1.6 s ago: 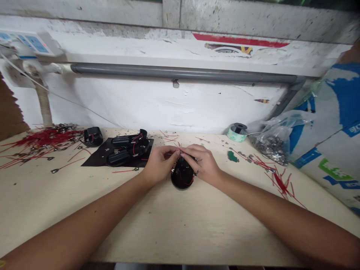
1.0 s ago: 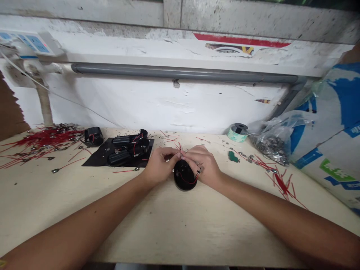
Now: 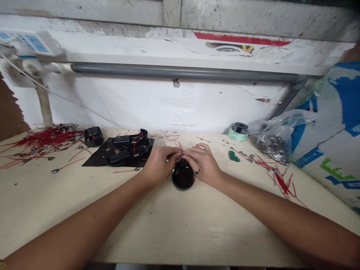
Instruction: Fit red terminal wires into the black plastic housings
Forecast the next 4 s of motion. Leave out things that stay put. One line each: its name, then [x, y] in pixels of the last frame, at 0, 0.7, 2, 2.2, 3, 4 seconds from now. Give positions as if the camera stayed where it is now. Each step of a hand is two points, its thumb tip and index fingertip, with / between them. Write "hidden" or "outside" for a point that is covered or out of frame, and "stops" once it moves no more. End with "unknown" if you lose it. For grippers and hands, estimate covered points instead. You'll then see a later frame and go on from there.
right hand: [185, 156]/[180, 157] [185, 156]/[180, 157] [185, 157]/[179, 158] [185, 157]/[180, 160] [187, 153]/[184, 156] [190, 157]/[187, 146]

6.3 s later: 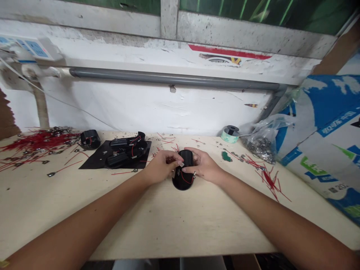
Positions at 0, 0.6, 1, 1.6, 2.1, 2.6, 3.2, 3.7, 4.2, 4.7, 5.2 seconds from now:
red wire with metal terminals: [187, 181] [187, 181] [188, 180] [188, 181] [189, 179] [194, 178] [195, 180] [194, 182] [195, 180] [184, 173] [182, 180]
left hand: [183, 162]/[184, 164] [183, 165]/[183, 167] [181, 165]/[184, 167] [183, 166]/[186, 171] [185, 166]/[189, 165] [183, 156]/[183, 159] [185, 163]/[187, 161] [186, 164]/[187, 161] [185, 161]/[188, 158] [187, 166]/[189, 164] [183, 166]/[186, 172]
right hand: [183, 171]/[183, 149] [183, 173]/[180, 153] [184, 173]/[180, 154] [184, 173]/[181, 153] [185, 169]/[185, 147] [185, 165]/[184, 144] [187, 162]/[182, 147] [186, 163]/[182, 147] [187, 161]/[182, 146] [189, 155]/[188, 145] [188, 156]/[187, 146]

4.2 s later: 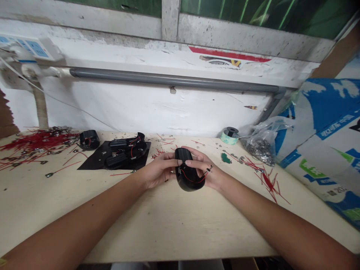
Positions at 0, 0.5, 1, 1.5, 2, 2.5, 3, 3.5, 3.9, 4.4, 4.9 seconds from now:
black plastic housing: [188, 170] [188, 169] [187, 171] [186, 173] [189, 165] [188, 168] [188, 168] [188, 163] [193, 154] [192, 156] [191, 157]
red wire with metal terminals: [195, 181] [184, 175] [181, 181] [180, 183] [194, 177] [194, 179] [195, 180] [194, 174] [188, 165] [180, 154] [181, 156]
left hand: [184, 163]/[187, 159] [186, 168]/[189, 166] [182, 167]/[185, 173] [180, 170]/[183, 175] [185, 160]/[185, 158] [185, 162]/[185, 162] [187, 164]/[187, 162] [181, 155]/[182, 154] [192, 176]/[190, 166] [185, 157]/[179, 149] [185, 159]/[184, 156]
right hand: [186, 162]/[182, 148] [189, 156]/[188, 146] [187, 158]/[186, 148] [185, 159]/[185, 150] [191, 153]/[186, 146] [186, 162]/[180, 154] [186, 163]/[182, 153] [189, 155]/[185, 150] [196, 147]/[203, 137] [194, 148]/[201, 138] [193, 150]/[199, 139]

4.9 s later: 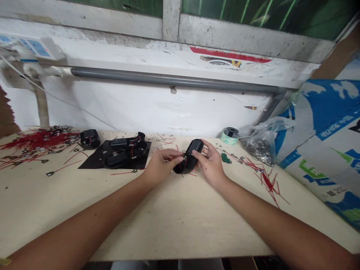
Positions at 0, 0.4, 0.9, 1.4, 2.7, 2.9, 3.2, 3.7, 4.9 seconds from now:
red wire with metal terminals: [181, 156] [179, 165] [181, 161] [181, 165] [182, 159] [182, 159] [182, 157] hidden hidden
left hand: [185, 158]/[184, 156] [183, 158]/[181, 154] [181, 155]/[181, 152] [182, 161]/[182, 160] [169, 148]/[172, 142] [180, 158]/[184, 157] [182, 162]/[184, 163] [182, 163]/[186, 162] [182, 164]/[189, 160]
right hand: [193, 150]/[199, 139] [189, 153]/[194, 141] [191, 152]/[194, 143] [190, 154]/[192, 145] [200, 147]/[203, 139] [195, 150]/[197, 140] [193, 149]/[197, 140] [190, 152]/[193, 144] [198, 147]/[201, 140]

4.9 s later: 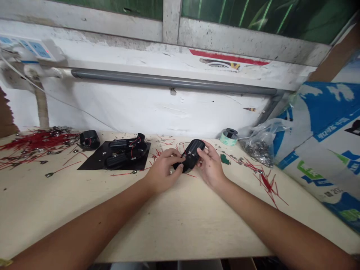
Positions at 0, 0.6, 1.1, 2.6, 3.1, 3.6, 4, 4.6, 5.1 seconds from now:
black plastic housing: [192, 155] [191, 156] [189, 158] [197, 154] [190, 162] [189, 167] [190, 167] stops
left hand: [182, 165]/[188, 161] [181, 166]/[189, 162] [183, 166]/[189, 158] [178, 163]/[182, 167] [176, 154]/[179, 148] [181, 159]/[187, 158] [184, 159]/[184, 158] [182, 158]/[185, 156] [181, 158]/[185, 159]
right hand: [198, 148]/[200, 141] [197, 149]/[199, 142] [195, 150]/[198, 143] [204, 146]/[207, 142] [194, 151]/[194, 148] [184, 158]/[184, 162] [181, 163]/[182, 164] [185, 159]/[183, 159] [186, 159]/[184, 161]

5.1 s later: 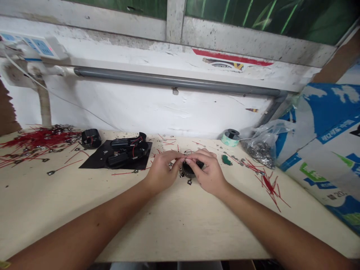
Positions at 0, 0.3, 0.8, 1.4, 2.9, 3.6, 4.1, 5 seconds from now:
red wire with metal terminal: [179, 160] [180, 160] [180, 160] [180, 160] [181, 160] [197, 144] hidden hidden
left hand: [183, 158]/[187, 160] [183, 159]/[188, 162] [183, 159]/[187, 159] [183, 159]/[189, 160] [183, 159]/[189, 161] [182, 157]/[185, 157] [183, 155]/[185, 155] [181, 156]/[180, 162]
right hand: [188, 159]/[185, 162] [188, 161]/[184, 162] [188, 160]/[184, 163] [188, 160]/[183, 165] [189, 160]/[183, 165] [204, 145]/[202, 143] [186, 159]/[186, 159] [192, 153]/[192, 144]

